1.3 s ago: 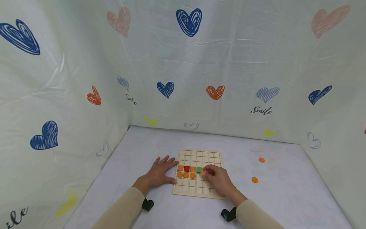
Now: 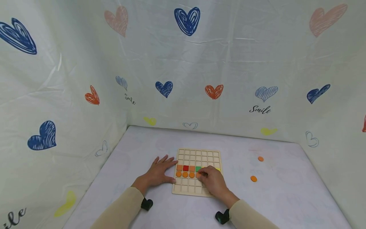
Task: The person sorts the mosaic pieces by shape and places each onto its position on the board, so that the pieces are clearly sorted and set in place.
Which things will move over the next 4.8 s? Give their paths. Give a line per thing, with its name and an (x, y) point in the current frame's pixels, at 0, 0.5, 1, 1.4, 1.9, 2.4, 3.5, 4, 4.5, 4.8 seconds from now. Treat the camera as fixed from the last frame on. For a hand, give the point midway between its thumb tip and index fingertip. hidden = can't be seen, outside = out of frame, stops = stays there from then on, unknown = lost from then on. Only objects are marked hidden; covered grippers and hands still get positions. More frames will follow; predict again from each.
right hand: (197, 178) (196, 177) (198, 175) (204, 173) (216, 170) (232, 170) (255, 180) (254, 182) (254, 180) (253, 178)

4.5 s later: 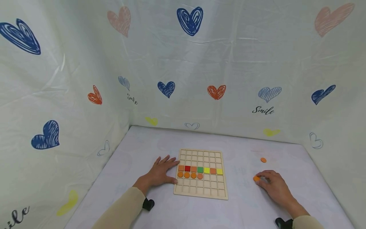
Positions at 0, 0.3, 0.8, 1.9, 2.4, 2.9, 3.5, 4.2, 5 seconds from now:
round orange mosaic piece: (256, 179) (256, 177) (257, 177) (247, 175) (241, 173) (236, 173) (231, 172) (225, 171) (219, 173)
right hand: (256, 181) (256, 179) (256, 179) (247, 177) (242, 175) (236, 174) (230, 174) (225, 173) (219, 174)

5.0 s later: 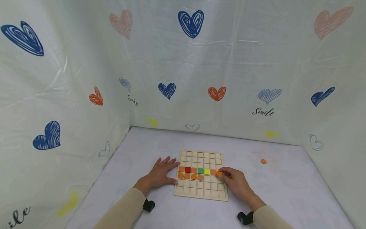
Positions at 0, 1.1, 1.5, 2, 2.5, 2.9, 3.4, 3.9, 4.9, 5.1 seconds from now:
round orange mosaic piece: (219, 174) (210, 177) (208, 177) stops
right hand: (219, 176) (209, 178) (207, 179) (206, 181) (206, 181) (205, 180) (210, 175) (223, 165) (260, 159) (262, 159)

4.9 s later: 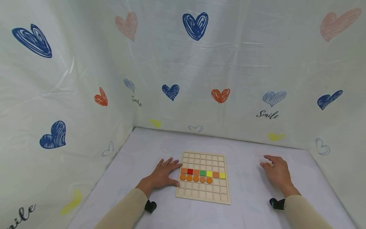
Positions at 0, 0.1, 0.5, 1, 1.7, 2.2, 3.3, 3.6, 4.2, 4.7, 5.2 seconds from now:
round light orange mosaic piece: (267, 165) (267, 165) (267, 165) (267, 165) (267, 165) (266, 165) (239, 167) (233, 170) (225, 175) (221, 179) (218, 180)
right hand: (264, 162) (266, 163) (268, 165) (269, 165) (270, 167) (268, 166) (239, 170) (233, 172) (225, 178) (219, 181) (216, 182)

